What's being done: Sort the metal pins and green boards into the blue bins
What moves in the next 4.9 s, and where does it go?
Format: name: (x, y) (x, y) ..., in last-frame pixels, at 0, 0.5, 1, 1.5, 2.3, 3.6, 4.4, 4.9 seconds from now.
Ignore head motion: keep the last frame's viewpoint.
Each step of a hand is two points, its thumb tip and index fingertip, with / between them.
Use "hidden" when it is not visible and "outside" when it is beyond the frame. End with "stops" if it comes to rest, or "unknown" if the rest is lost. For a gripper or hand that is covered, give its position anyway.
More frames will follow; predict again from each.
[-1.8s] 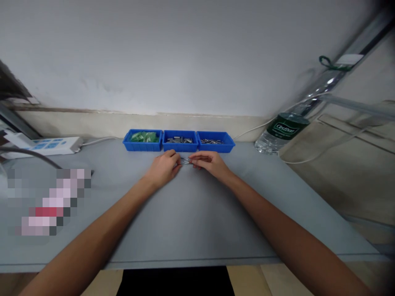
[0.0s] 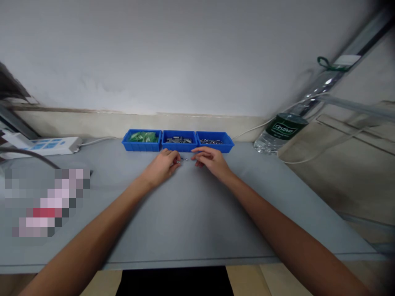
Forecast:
left hand: (179, 163)/(179, 162) (182, 163)/(178, 163) (184, 165)/(183, 157) (179, 163)/(181, 162) (180, 162)/(175, 163) (160, 167)/(163, 170) (168, 165)/(177, 165) (169, 153)/(176, 149)
right hand: (195, 157)/(191, 152) (187, 165)/(185, 161) (193, 156)/(190, 154) (204, 150)/(202, 141) (190, 165)/(186, 157) (189, 154)/(187, 161) (186, 159)/(185, 164) (187, 159)/(186, 164)

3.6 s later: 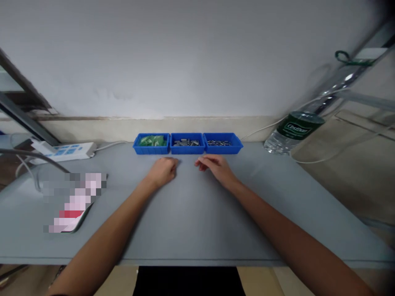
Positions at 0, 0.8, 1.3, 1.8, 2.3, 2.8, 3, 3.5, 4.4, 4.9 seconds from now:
blue plastic bin: (223, 143) (223, 143) (223, 143) (223, 143) (223, 143) (223, 143) (223, 143) (223, 143) (221, 143) (230, 138)
batch of thick metal pins: (186, 143) (186, 143) (186, 143) (190, 144) (189, 152) (195, 161) (196, 162) (196, 168) stops
batch of thin metal pins: (218, 143) (218, 143) (218, 143) (218, 143) (218, 143) (218, 143) (218, 143) (218, 143) (219, 143) (230, 139)
left hand: (170, 170)/(172, 173) (177, 169)/(186, 168) (178, 157)/(185, 153) (181, 152)/(183, 154) (192, 165)/(186, 164) (197, 168)/(190, 164) (198, 168)/(190, 166) (185, 163)/(195, 154) (183, 153)/(193, 147) (170, 154)/(168, 154)
right hand: (198, 159)/(196, 164) (195, 163)/(194, 167) (196, 163)/(195, 167) (204, 153)/(206, 156) (204, 156)/(208, 156) (205, 158)/(206, 158) (205, 158)/(205, 158) (206, 155)/(211, 160) (222, 152)/(223, 145) (225, 145)/(240, 150)

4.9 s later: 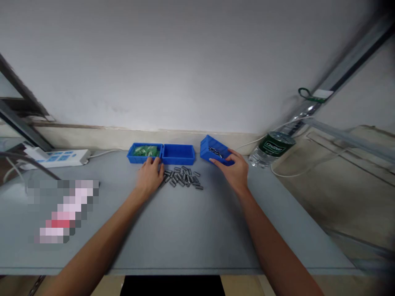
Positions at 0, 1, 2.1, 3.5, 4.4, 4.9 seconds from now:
blue plastic bin: (217, 152) (189, 153) (157, 162) (172, 160) (187, 148) (210, 155)
batch of thin metal pins: (217, 153) (191, 158) hidden hidden hidden hidden
left hand: (162, 164)/(161, 164) (174, 176)/(175, 171) (162, 169)/(160, 162) (179, 175)/(166, 150) (186, 167)/(175, 139) (178, 173)/(178, 161)
right hand: (212, 159)/(225, 164) (187, 165)/(201, 169) (186, 175)/(179, 174) unknown

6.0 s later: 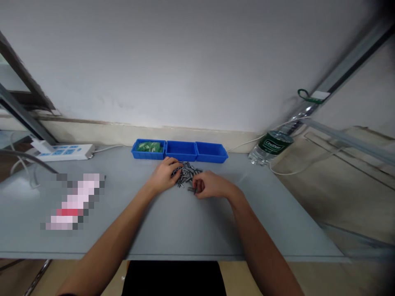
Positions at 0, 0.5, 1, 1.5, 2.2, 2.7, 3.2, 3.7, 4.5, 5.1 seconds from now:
blue plastic bin: (149, 149) (149, 149) (149, 149) (149, 149) (141, 149) (149, 146) (178, 152) (187, 155) (138, 140) (146, 150)
batch of thick metal pins: (187, 175) (186, 175) (181, 182) stops
batch of green circuit boards: (150, 147) (150, 147) (150, 147) (150, 147) (140, 146) (149, 144) hidden hidden (184, 171) (184, 171)
left hand: (180, 169)/(184, 167) (178, 171)/(181, 172) (173, 190)/(165, 184) (174, 180)/(168, 180) (152, 165)/(152, 170) (166, 155)/(163, 142) (183, 166)/(171, 142) (190, 167)/(179, 142) (141, 142)/(146, 138) (156, 157)/(160, 159)
right hand: (199, 196)/(195, 191) (198, 189)/(195, 190) (204, 161)/(202, 157) (204, 159)/(204, 153) (155, 155)/(153, 155) (173, 153)/(167, 147) (178, 172)/(177, 157) (191, 171)/(189, 165) (153, 156)/(152, 156) (161, 153)/(159, 152)

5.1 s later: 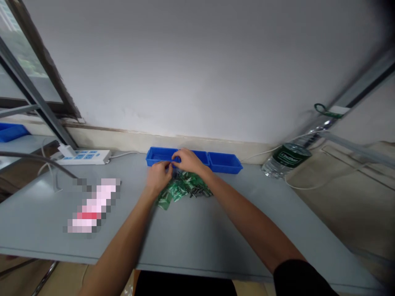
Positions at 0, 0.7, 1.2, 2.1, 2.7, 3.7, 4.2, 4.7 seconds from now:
batch of green circuit boards: (180, 188) (180, 188) (180, 188) (180, 188) (180, 188) (204, 180) (198, 177) (198, 177)
small green circuit board: hidden hidden hidden hidden hidden hidden (203, 172) (192, 163)
left hand: (171, 164)/(174, 167) (184, 189)/(182, 174) (180, 174)/(184, 168) (178, 170)/(181, 166) (181, 171)/(185, 172) (191, 179)/(196, 180) (197, 177)/(192, 184) (190, 166)/(187, 177)
right hand: (175, 161)/(173, 160) (195, 159)/(192, 157) (212, 169)/(204, 167) (200, 160)/(199, 158) (223, 172)/(225, 170) (212, 187)/(214, 178) (205, 176)/(206, 176) (208, 172)/(208, 174)

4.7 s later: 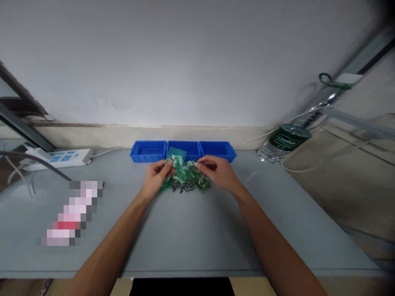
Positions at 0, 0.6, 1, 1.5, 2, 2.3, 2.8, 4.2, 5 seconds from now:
small green circuit board: (176, 157) (145, 152) (145, 152) (145, 152) (145, 152) hidden hidden hidden hidden
small green circuit board: hidden hidden hidden (186, 161) (180, 164) (147, 151) (145, 151) hidden hidden
left hand: (174, 161)/(174, 172) (160, 161)/(162, 155) (160, 163)/(161, 154) (169, 162)/(171, 163) (176, 166)/(173, 175) (154, 153)/(157, 154) (164, 160)/(168, 163) (158, 156)/(161, 158) (167, 159)/(172, 155)
right hand: (196, 165)/(197, 167) (201, 181)/(202, 172) (199, 179)/(198, 172) (193, 165)/(194, 164) (189, 166)/(189, 161) (202, 158)/(201, 155) (192, 168)/(196, 162) (195, 169)/(196, 164) (192, 163)/(192, 156)

